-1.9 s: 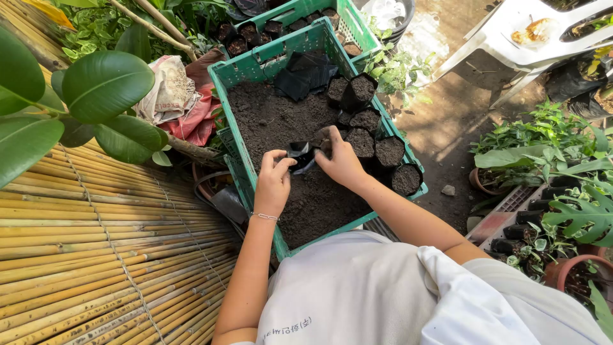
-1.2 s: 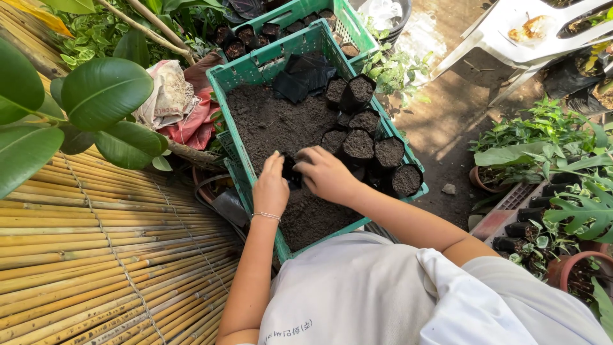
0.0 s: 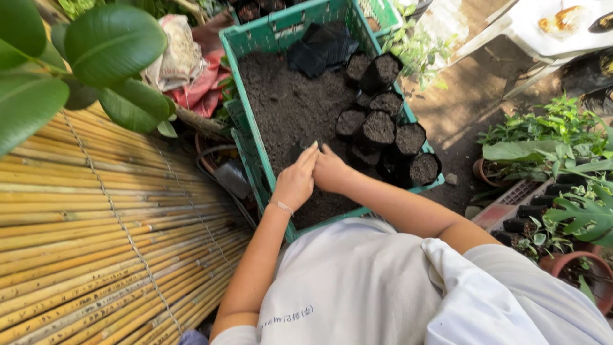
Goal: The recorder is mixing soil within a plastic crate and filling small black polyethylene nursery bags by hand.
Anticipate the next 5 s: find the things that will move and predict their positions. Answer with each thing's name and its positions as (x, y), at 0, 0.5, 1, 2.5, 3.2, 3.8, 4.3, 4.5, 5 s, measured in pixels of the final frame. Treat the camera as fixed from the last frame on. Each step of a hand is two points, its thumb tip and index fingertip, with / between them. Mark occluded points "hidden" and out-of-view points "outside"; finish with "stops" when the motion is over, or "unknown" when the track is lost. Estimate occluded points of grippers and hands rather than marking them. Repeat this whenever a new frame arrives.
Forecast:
small black nursery bag: (306, 149) (294, 152) (304, 154) (304, 152) (303, 154) (301, 162) (308, 161) (311, 162) (314, 161)
left hand: (308, 175)/(317, 151) (282, 160)/(281, 143) (295, 165)/(298, 147) (295, 157)/(296, 141) (295, 157)/(297, 143) (294, 161)/(299, 149) (300, 164)/(306, 151) (304, 164)/(310, 142) (309, 169)/(307, 144)
right hand: (314, 177)/(313, 171) (310, 156)/(310, 125) (307, 144)/(310, 104) (293, 68)/(293, 62) (291, 138)/(285, 127) (306, 150)/(294, 144) (324, 131)/(315, 135) (327, 136)/(315, 143) (322, 133)/(310, 144)

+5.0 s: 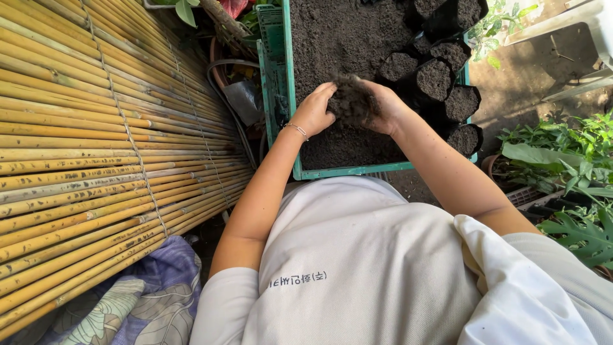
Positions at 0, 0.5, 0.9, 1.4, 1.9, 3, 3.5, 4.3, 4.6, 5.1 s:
small black nursery bag: (337, 107) (339, 103) (334, 98) (331, 73) (305, 65) (321, 88) (326, 102) (327, 110) (322, 107) (320, 107)
left hand: (329, 114)/(335, 85) (327, 114)/(335, 89) (325, 94)/(326, 90) (315, 84)/(322, 60) (297, 84)/(302, 58) (311, 97)/(315, 76) (318, 109)/(325, 88) (319, 119)/(329, 91) (313, 118)/(321, 91) (310, 116)/(321, 95)
right hand: (359, 77)/(341, 86) (353, 93)/(345, 92) (352, 136)/(352, 109) (319, 141)/(323, 94) (312, 43)/(306, 19) (298, 133)/(292, 119) (328, 139)/(325, 132) (342, 95)/(331, 98) (345, 89)/(356, 88) (332, 105)/(334, 96)

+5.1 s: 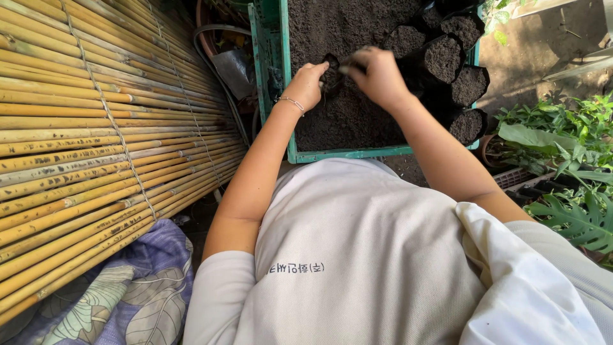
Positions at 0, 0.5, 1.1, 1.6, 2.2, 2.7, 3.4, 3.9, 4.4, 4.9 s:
small black nursery bag: (330, 74) (328, 75) (335, 74) (314, 67) stops
left hand: (315, 85)/(329, 62) (326, 73)/(317, 73) (317, 70)/(314, 62) (315, 53)/(316, 54) (315, 50)/(313, 47) (304, 46)/(292, 22) (294, 47)/(295, 46) (294, 64)/(294, 66) (296, 57)/(289, 58) (303, 57)/(294, 57)
right hand: (343, 72)/(346, 62) (360, 108)/(355, 86) (359, 133)/(353, 85) (355, 131)/(350, 87) (352, 128)/(349, 88) (354, 132)/(349, 93) (361, 137)/(357, 102) (370, 142)/(363, 107) (340, 151)/(328, 110) (338, 129)/(326, 119)

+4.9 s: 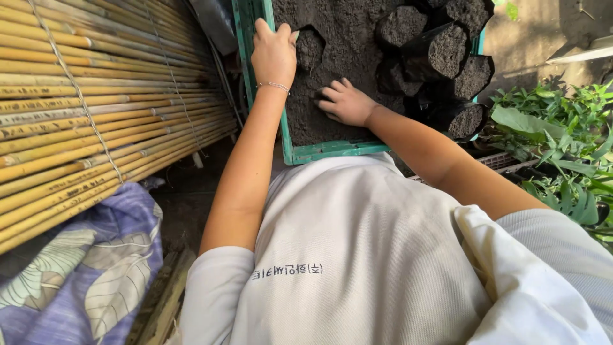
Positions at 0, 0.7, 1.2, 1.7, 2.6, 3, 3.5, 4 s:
left hand: (294, 31)/(284, 31) (285, 30)/(279, 31) (285, 23)/(276, 29) (279, 25)/(271, 30) (283, 37)/(274, 44) stops
right hand: (328, 115)/(316, 103) (306, 15)/(305, 15) unknown

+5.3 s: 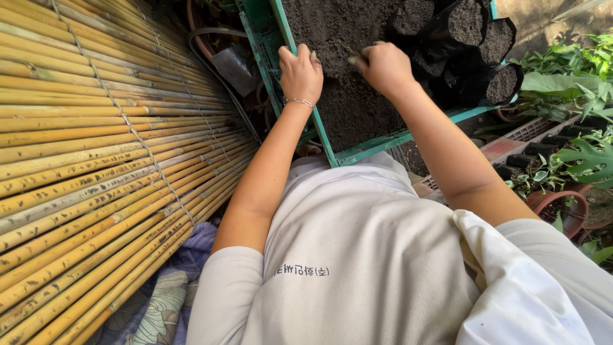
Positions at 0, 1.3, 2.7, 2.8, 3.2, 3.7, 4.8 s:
small black nursery bag: (333, 61) (332, 74) (326, 67) (324, 70) (329, 79) (439, 108) outside
left hand: (313, 55)/(303, 54) (324, 78)/(320, 35) (334, 87)/(338, 56) (338, 86)/(337, 58) (339, 92)/(337, 71) (447, 114)/(441, 95) outside
right hand: (353, 60)/(365, 57) (357, 100)/(338, 72) (404, 49)/outside (407, 49)/outside (483, 43)/(487, 29) outside outside

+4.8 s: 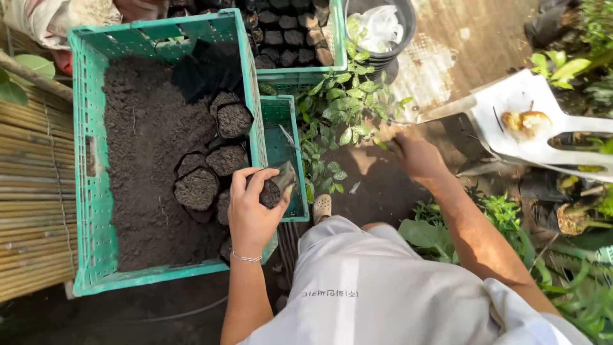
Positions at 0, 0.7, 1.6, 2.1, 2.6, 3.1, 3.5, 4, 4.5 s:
small black nursery bag: (271, 189) (274, 192) (231, 217) (213, 227) (209, 113) (208, 78) (214, 88) (219, 105) (219, 105)
small soil-filled black nursery bag: (224, 103) (224, 103) (162, 186) (164, 223) (169, 60) (200, 50) (207, 76) (215, 89) (215, 89)
left hand: (288, 189)/(275, 172) (287, 195)/(265, 187) (184, 217)/(162, 216) (162, 213)/(141, 214) (173, 102)/(156, 95) (184, 59)/(169, 55) (188, 68)/(170, 66) (200, 86)/(177, 81) (212, 93)/(190, 91)
right hand: (393, 143)/(396, 138) (355, 66)/(355, 67) (171, 203)/(138, 221) (145, 211)/(113, 226) (137, 65)/(121, 54) (180, 45)/(164, 34) (188, 63)/(172, 60) (191, 69)/(166, 63) (192, 76)/(170, 75)

